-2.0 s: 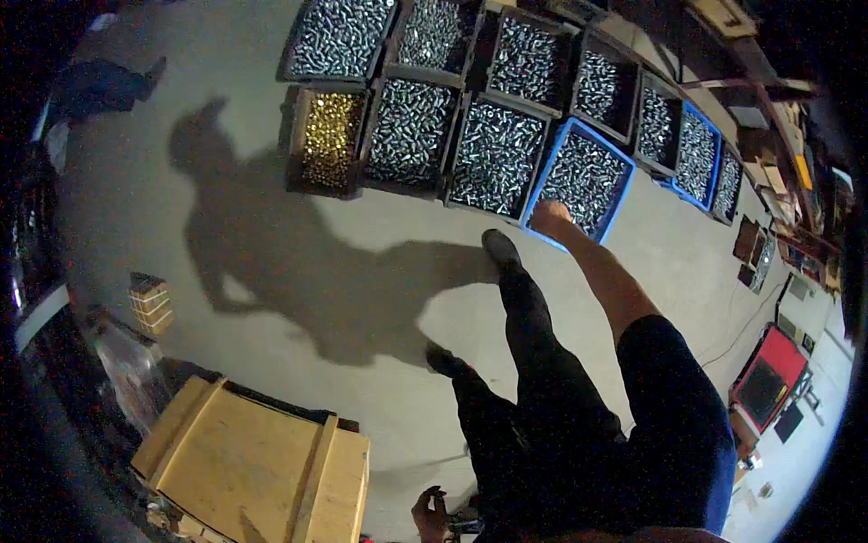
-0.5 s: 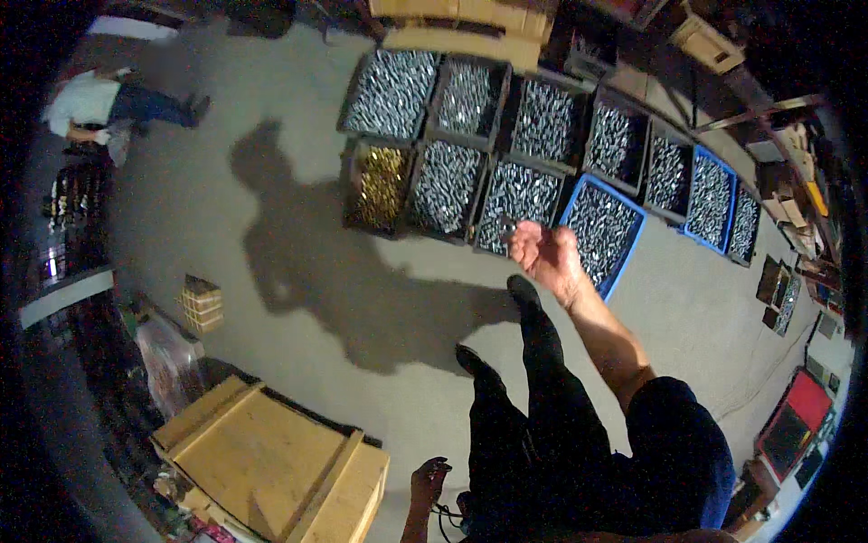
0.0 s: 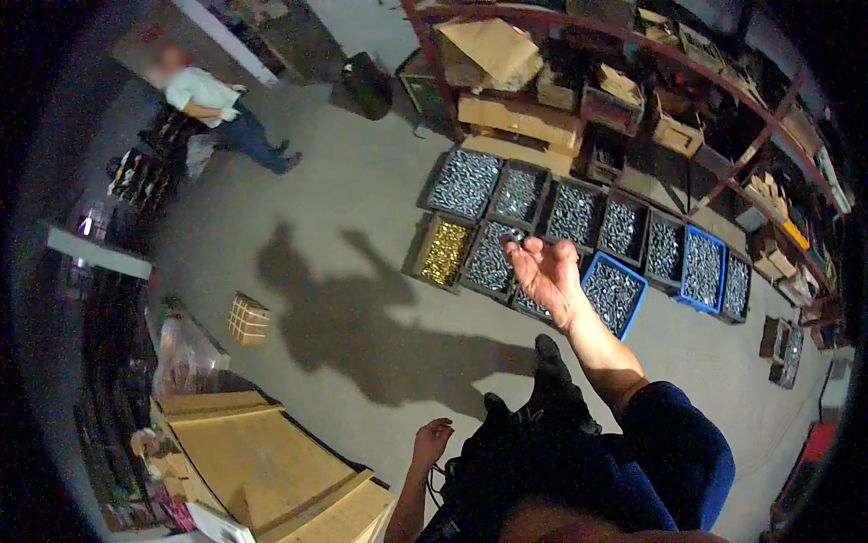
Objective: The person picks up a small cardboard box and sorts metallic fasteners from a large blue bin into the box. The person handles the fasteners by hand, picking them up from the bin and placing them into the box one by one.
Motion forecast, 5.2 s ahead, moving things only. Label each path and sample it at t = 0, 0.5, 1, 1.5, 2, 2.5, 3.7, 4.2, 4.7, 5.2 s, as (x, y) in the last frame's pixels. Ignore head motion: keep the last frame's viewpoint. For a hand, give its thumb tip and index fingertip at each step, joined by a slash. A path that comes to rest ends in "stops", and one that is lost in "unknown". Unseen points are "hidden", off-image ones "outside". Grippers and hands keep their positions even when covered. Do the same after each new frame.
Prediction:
silver metal fastener: (513, 236) (469, 279) hidden hidden hidden hidden (497, 264) (458, 277) (436, 311) (436, 320)
left hand: (451, 430)/(450, 423) (448, 447)/(446, 440) (448, 455)/(445, 444) (453, 465)/(450, 456) (449, 460)/(445, 451) (452, 463)/(449, 456) (452, 393)/(447, 384) (471, 286)/(451, 261) (446, 318)/(423, 294) (450, 327)/(423, 304)
right hand: (556, 244)/(534, 245) (511, 264)/(484, 274) (513, 272)/(520, 272) (499, 299)/(507, 288) (503, 294)/(511, 289) (512, 305)/(516, 297) (519, 254)/(509, 259) (494, 258)/(474, 272) (475, 330)/(443, 306) (473, 326)/(443, 308)

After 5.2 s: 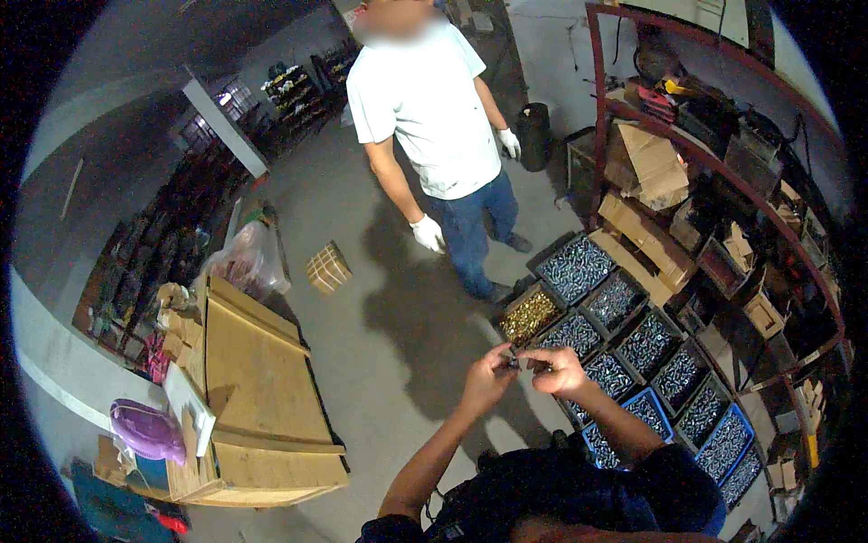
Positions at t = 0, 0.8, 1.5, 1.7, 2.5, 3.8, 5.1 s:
silver metal fastener: (511, 361) (508, 371) (505, 371) (501, 371) (492, 380) (469, 387) (341, 415)
left hand: (517, 373)/(509, 344) (515, 377)/(511, 362) (511, 378)/(508, 366) (507, 378)/(504, 367) (499, 383)/(497, 373) (480, 391)/(474, 381) (352, 417)/(347, 410)
right hand: (535, 380)/(523, 355) (527, 394)/(516, 363) (534, 389)/(514, 364) (527, 401)/(511, 369) (515, 406)/(499, 376) (501, 414)/(477, 385) (366, 433)/(344, 411)

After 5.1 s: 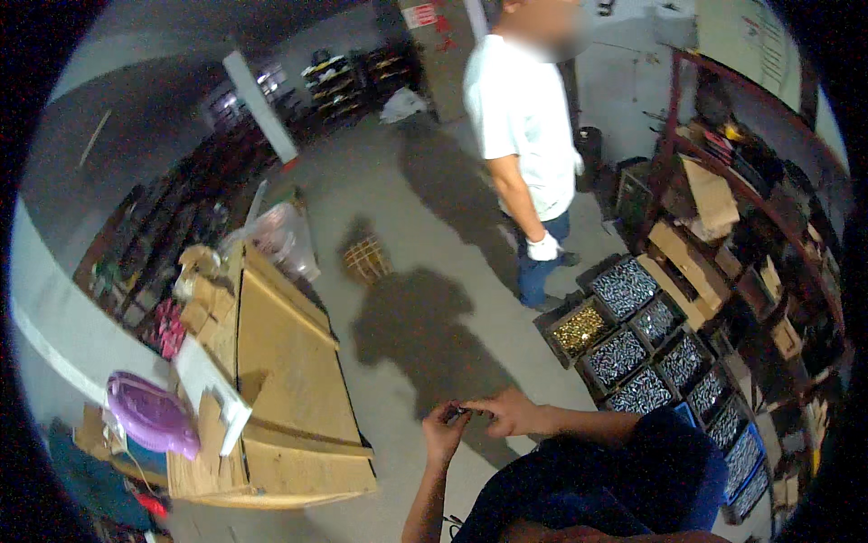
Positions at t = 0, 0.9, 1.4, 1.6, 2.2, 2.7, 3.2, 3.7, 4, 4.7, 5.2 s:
small open cardboard box: (195, 315) (195, 315) (195, 315) (195, 315) (208, 309) (174, 296) (201, 421) (423, 480) (479, 412) (534, 342) (575, 362)
silver metal fastener: (457, 411) (368, 429) (326, 454) (319, 461) (329, 458) (352, 453) (384, 449) (438, 439) (474, 382) (521, 307) (569, 333)
left hand: (469, 413)/(461, 405) (374, 427)/(367, 423) (326, 446)/(330, 445) (312, 455)/(318, 455) (320, 463)/(325, 463) (342, 459)/(347, 459) (356, 471)/(357, 469) (424, 440)/(436, 447) (465, 385)/(479, 386) (521, 314)/(528, 307) (572, 340)/(575, 330)
right hand: (492, 431)/(465, 406) (387, 403)/(369, 408) (272, 349)/(262, 345) (232, 308)/(226, 301) (204, 302)/(201, 296) (177, 278)/(176, 276) (170, 395)/(164, 405) (399, 493)/(403, 503) (459, 431)/(472, 431) (543, 343)/(567, 335) (595, 369)/(621, 345)

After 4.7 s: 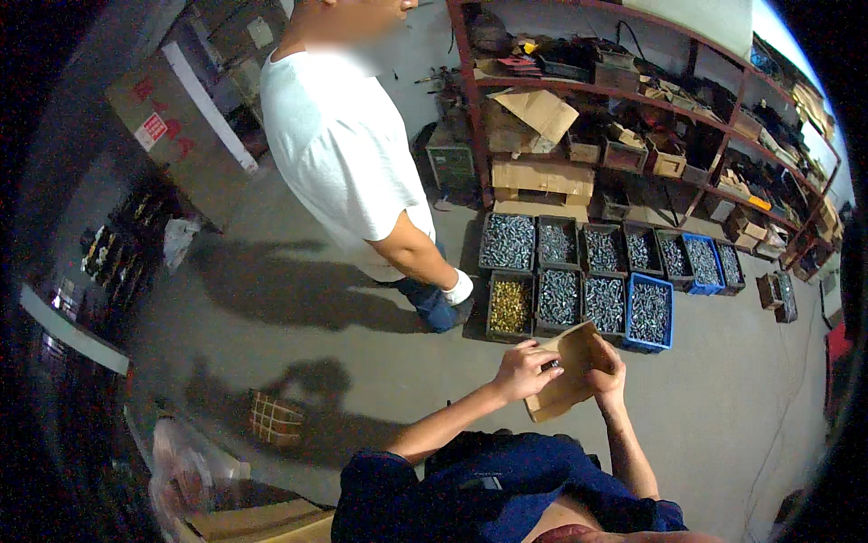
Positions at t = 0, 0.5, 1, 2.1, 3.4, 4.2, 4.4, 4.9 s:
small open cardboard box: (567, 372) (614, 347) (620, 346) (642, 305) (609, 311) (595, 327) (605, 337) (607, 341)
silver metal fastener: (553, 364) (605, 338) (624, 328) (643, 296) hidden (604, 311) (612, 318) (610, 323)
left hand: (562, 369)/(559, 357) (613, 340)/(606, 331) (632, 330)/(625, 321) (648, 301)/(644, 296) (607, 322)/(591, 325) (598, 338)/(579, 340) (610, 343)/(591, 347) (605, 346)/(593, 350)
right hand: (592, 367)/(594, 340) (637, 337)/(632, 300) (644, 324)/(629, 317) (650, 298)/(639, 293) (629, 296)/(618, 288) (666, 335)/(668, 339) (652, 319)/(654, 322) (654, 319)/(656, 319)

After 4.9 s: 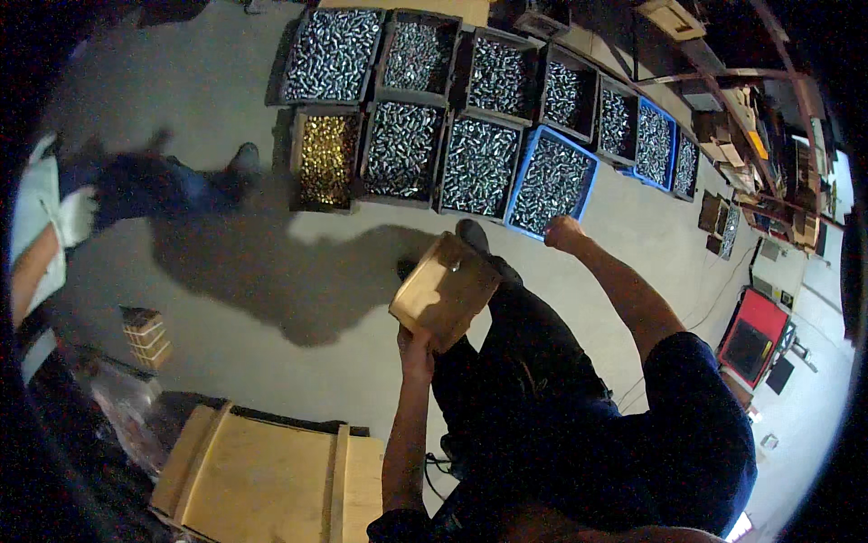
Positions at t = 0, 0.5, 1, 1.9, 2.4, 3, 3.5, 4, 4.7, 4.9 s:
small open cardboard box: (445, 291) (425, 231) (371, 192) (374, 182) (368, 177) (382, 175) stops
silver metal fastener: (454, 266) (398, 207) (356, 165) (365, 153) (357, 155) (372, 153) stops
left hand: (428, 327)/(417, 307) (424, 260)/(406, 248) (377, 221)/(364, 219) (373, 209)/(366, 204) (373, 206)/(361, 199) (380, 204)/(370, 195) stops
right hand: (548, 239)/(552, 237) (497, 190)/(496, 183) (481, 155)/(480, 150) (488, 157)/(477, 157) (430, 160)/(421, 146) (415, 153)/(406, 135) (410, 155)/(407, 136) (412, 155)/(410, 143) (417, 156)/(412, 144) (416, 151)/(417, 144)

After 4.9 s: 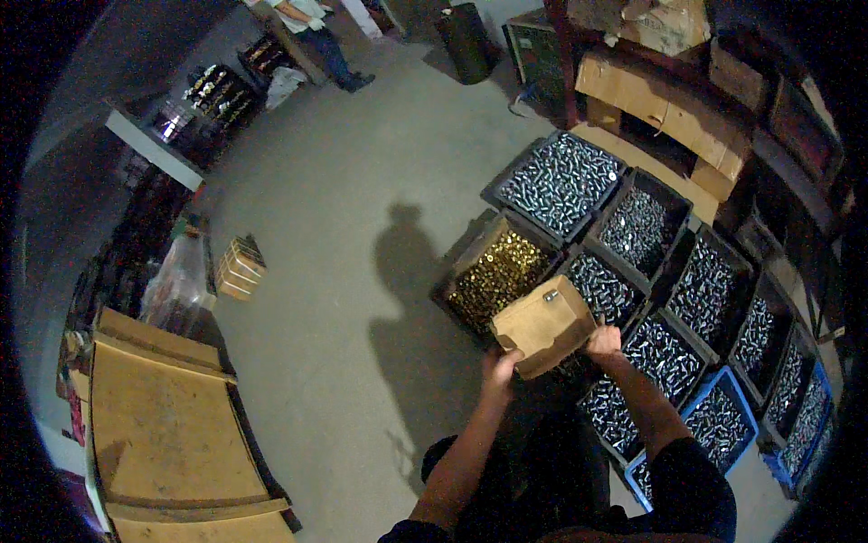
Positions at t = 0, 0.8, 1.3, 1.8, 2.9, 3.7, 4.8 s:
small open cardboard box: (544, 326) (544, 334) (547, 336) (541, 339) (502, 329) (527, 329) (531, 332)
silver metal fastener: (551, 295) (553, 300) hidden hidden (535, 324) (560, 328) (562, 335)
small handful of silver fasteners: hidden (610, 308) (572, 327) (578, 330) hidden hidden hidden
silver metal fastener: hidden hidden hidden hidden hidden (636, 391) (642, 365)
left hand: (515, 353)/(511, 339) (518, 362)/(514, 344) (525, 358)/(519, 343) (521, 361)/(513, 341) (482, 357)/(465, 342) (506, 355)/(491, 337) (510, 355)/(495, 339)
right hand: (588, 335)/(592, 329) (611, 282)/(604, 289) (567, 313)/(564, 316) (574, 314)/(566, 315) (614, 382)/(622, 359) (629, 397)/(636, 384) (662, 377)/(647, 364)

